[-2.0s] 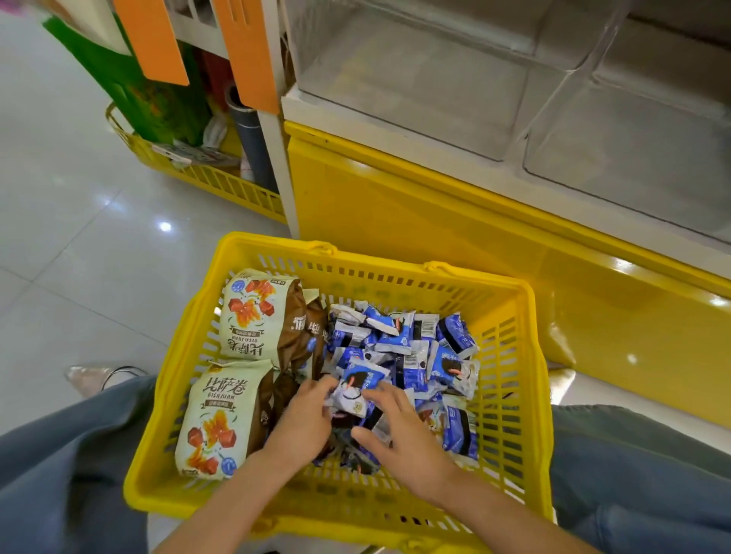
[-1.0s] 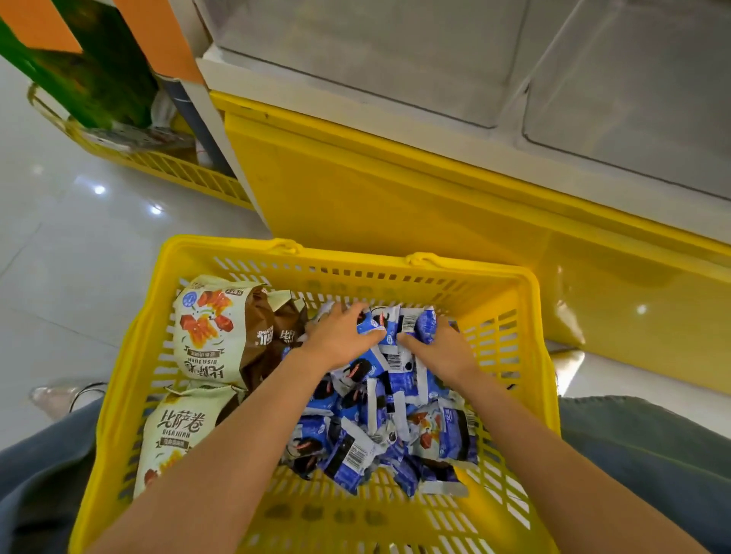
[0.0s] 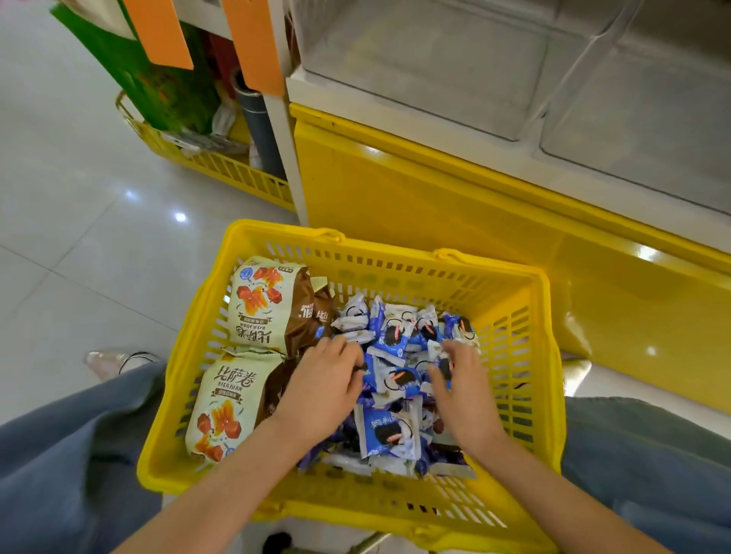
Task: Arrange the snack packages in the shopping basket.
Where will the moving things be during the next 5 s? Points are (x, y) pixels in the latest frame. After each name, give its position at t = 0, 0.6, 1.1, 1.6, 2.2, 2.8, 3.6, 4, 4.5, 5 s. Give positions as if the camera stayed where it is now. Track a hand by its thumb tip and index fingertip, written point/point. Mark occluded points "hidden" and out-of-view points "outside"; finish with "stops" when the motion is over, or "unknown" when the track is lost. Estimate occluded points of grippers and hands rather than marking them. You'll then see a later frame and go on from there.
cream and brown pizza roll snack bag: (444, 413) (444, 413) (444, 413) (444, 413) (444, 413) (452, 426) (504, 348) (365, 355) (224, 393) (223, 381)
small blue and white cookie packet: hidden (403, 354) (352, 352) (344, 377) (392, 361) (368, 358) hidden hidden hidden hidden
bunch of blue and white cookie packets: (391, 383) (402, 389) (385, 390) (385, 390) (385, 390) (385, 390) (379, 386) (331, 448) (331, 448) (372, 386)
left hand: (364, 362)/(365, 358) (413, 363)/(398, 329) (376, 353)/(362, 337) (352, 380)/(331, 340) (397, 357)/(402, 355) (366, 358)/(351, 335) (452, 388)/(439, 371) (347, 360)/(333, 309) (181, 353)/(203, 362) (358, 345)/(355, 312)
right hand: (426, 362)/(437, 338) (446, 342)/(451, 329) (418, 353)/(411, 342) (462, 401)/(459, 390) (422, 345)/(418, 329) (453, 396)/(453, 381) (541, 319)/(535, 309) (395, 360)/(402, 316) (215, 388)/(255, 355) (345, 417)/(357, 363)

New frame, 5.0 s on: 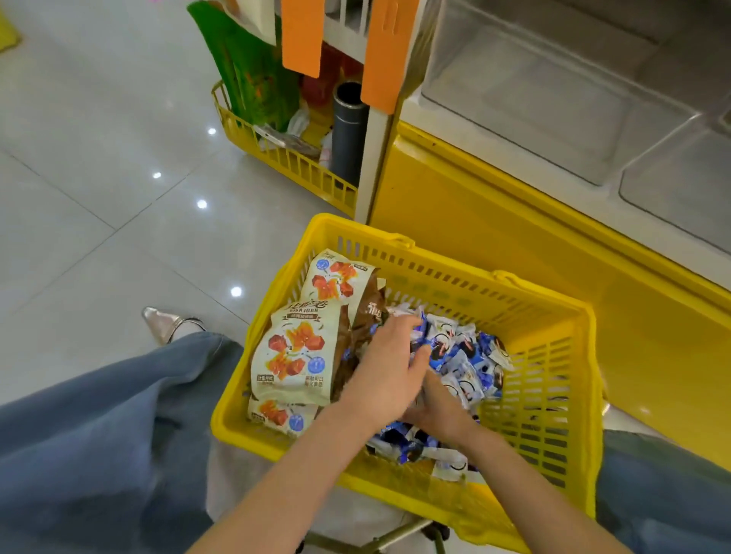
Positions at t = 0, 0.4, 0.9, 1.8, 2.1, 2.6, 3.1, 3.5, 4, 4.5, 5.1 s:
cream and brown pizza roll snack bag: hidden hidden hidden hidden hidden hidden (483, 353) (483, 353) (466, 358) (465, 364) (481, 328)
bunch of blue and white cookie packets: (443, 377) (438, 382) (444, 385) (437, 378) (453, 391) (440, 385) (445, 387) (445, 376) (443, 392) (430, 395) (420, 405)
left hand: (429, 340)/(425, 311) (403, 393)/(395, 383) (442, 350)/(431, 325) (470, 430)/(475, 410) (463, 361)/(463, 341) (441, 332)/(429, 318) (456, 339)/(433, 320) (461, 352)/(439, 334) (435, 385)/(425, 348) (424, 360)/(414, 347) (468, 325)/(435, 302)
right hand: (388, 410)/(401, 363) (428, 424)/(432, 394) (447, 392)/(478, 360) (484, 442)/(505, 455) (488, 360)/(500, 336) (472, 332)/(483, 340) (470, 343)/(461, 338) (470, 351)/(450, 345) (477, 344)/(479, 335) (469, 342)/(476, 345) (510, 314)/(513, 333)

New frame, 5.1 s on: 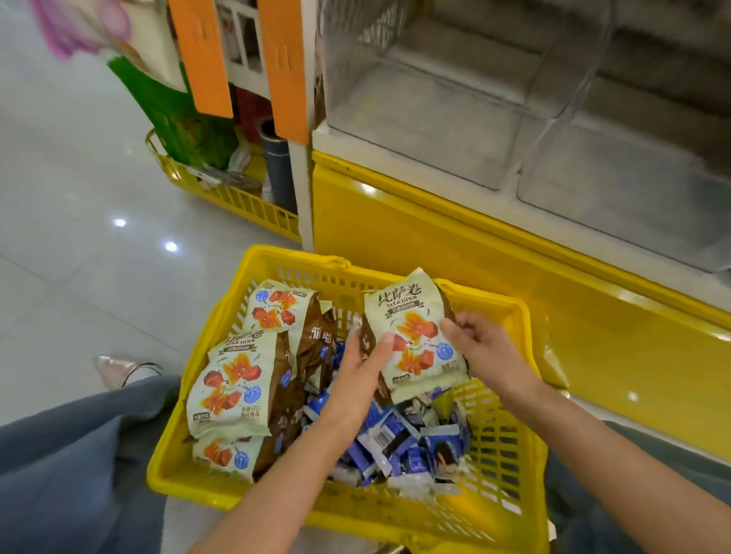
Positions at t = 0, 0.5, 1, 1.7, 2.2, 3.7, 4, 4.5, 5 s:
cream and brown pizza roll snack bag: (411, 336) (290, 270) (283, 279) (289, 268) stops
bunch of blue and white cookie packets: (394, 434) (394, 434) (394, 434) (388, 395) (376, 399) (402, 401) (385, 399) (386, 402) (399, 399)
left hand: (395, 335)/(372, 317) (192, 327)/(199, 308) (213, 322)/(222, 334) (368, 349)/(365, 330) (356, 388)/(341, 369) (409, 348)/(408, 333) (352, 428)/(350, 409) (325, 421)/(332, 426) (397, 347)/(397, 359)
right hand: (437, 318)/(441, 337) (308, 283)/(308, 288) (303, 285)/(323, 280) (374, 401)/(394, 358) (399, 356)/(416, 342) (435, 368)/(455, 330) (383, 441)/(389, 391) (399, 409)/(409, 400) (409, 374)/(412, 345)

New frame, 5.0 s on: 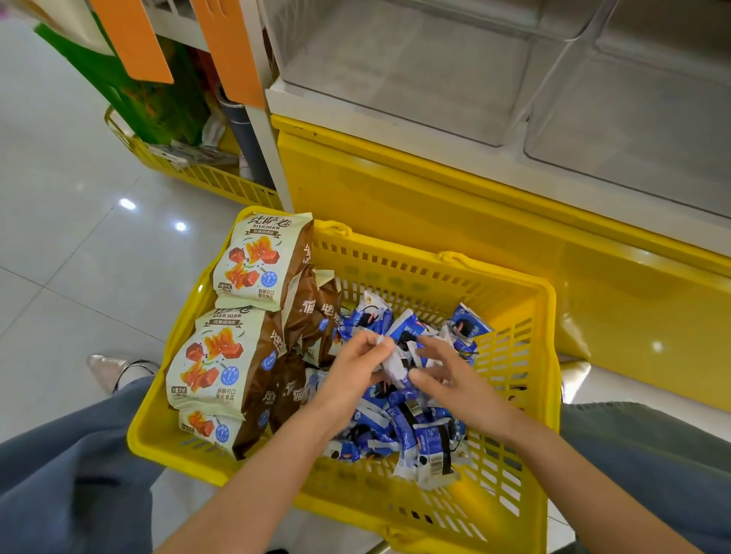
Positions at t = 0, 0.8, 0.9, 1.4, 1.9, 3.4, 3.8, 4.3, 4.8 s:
small blue and white cookie packet: hidden hidden hidden hidden hidden (182, 342) (204, 341) (333, 391) hidden
bunch of blue and white cookie packets: (400, 388) (403, 380) (401, 382) (408, 362) (418, 369) (343, 380) (355, 378) (393, 381) (404, 389)
left hand: (391, 340)/(392, 353) (382, 456)/(383, 427) (378, 455)/(384, 428) (386, 356)/(389, 365) (402, 314)/(410, 288) (194, 344)/(188, 318) (215, 347)/(207, 311) (342, 396)/(343, 372) (408, 413)/(405, 389)
right hand: (405, 369)/(409, 333) (410, 427)/(416, 394) (403, 449)/(416, 398) (404, 370)/(416, 350) (437, 355)/(434, 335) (313, 414)/(330, 364) (307, 441)/(328, 389) (358, 453)/(363, 418) (465, 383)/(461, 360)

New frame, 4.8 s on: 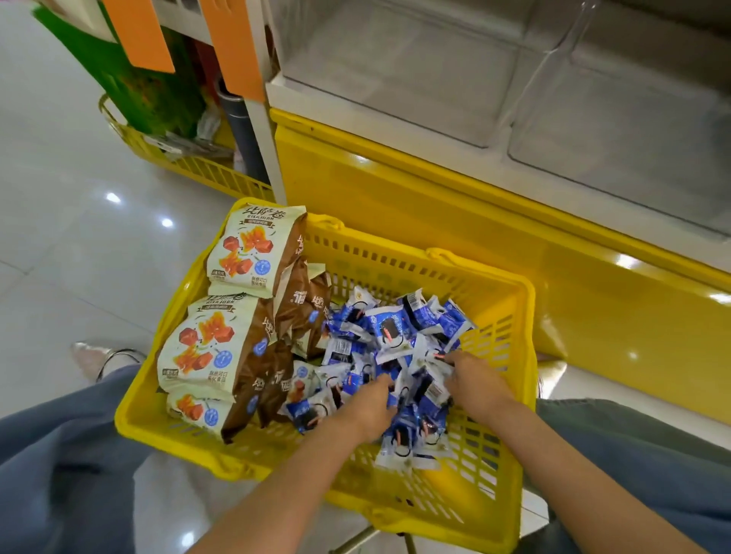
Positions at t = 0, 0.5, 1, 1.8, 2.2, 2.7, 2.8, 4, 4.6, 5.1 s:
small blue and white cookie packet: hidden hidden (318, 412) (201, 364) (217, 345) (227, 337) (225, 336) (318, 357) hidden hidden
bunch of blue and white cookie packets: (391, 371) (346, 369) (304, 381) (304, 381) (393, 365) (400, 357) (400, 358) (401, 359) (395, 370) (404, 372)
left hand: (394, 404)/(391, 382) (160, 330)/(172, 310) (142, 350)/(169, 346) (227, 376)/(223, 336) (225, 348)/(231, 320) (229, 342)/(243, 313) (226, 340)/(236, 312) (323, 355)/(322, 338) (428, 337)/(422, 313) (346, 346)/(331, 346)
right hand: (449, 375)/(446, 354) (333, 389)/(324, 369) (320, 416)/(318, 399) (217, 377)/(198, 346) (329, 390)/(325, 361) (335, 425)/(326, 352) (335, 427)/(328, 353) (346, 410)/(344, 376) (452, 325)/(448, 284) (349, 332)/(358, 275)

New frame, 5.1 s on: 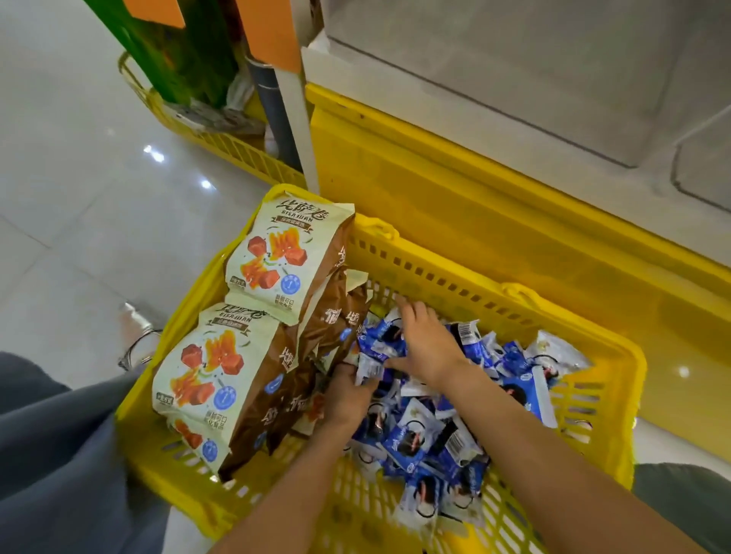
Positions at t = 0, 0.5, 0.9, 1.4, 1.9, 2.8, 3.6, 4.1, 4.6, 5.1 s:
small blue and white cookie packet: hidden hidden hidden hidden hidden hidden (372, 381) (372, 381) (372, 376) (323, 417)
bunch of blue and white cookie packets: (440, 411) (436, 412) (444, 406) (444, 394) (446, 420) (443, 415) (448, 396) (453, 410) stops
left hand: (375, 372)/(357, 366) (373, 362)/(367, 338) (455, 393)/(459, 371) (439, 458)/(446, 449) (387, 338)/(387, 319) (390, 338)/(388, 322) (420, 468)/(429, 437) (141, 377)/(157, 364) (146, 353)/(171, 361) (141, 404)/(160, 376)
right hand: (381, 360)/(397, 291) (385, 350)/(387, 312) (458, 406)/(479, 347) (464, 489)/(473, 495) (405, 335)/(407, 310) (422, 351)/(418, 351) (442, 467)/(451, 449) (372, 379)/(375, 346) (362, 386)/(373, 351) (326, 403)/(323, 384)

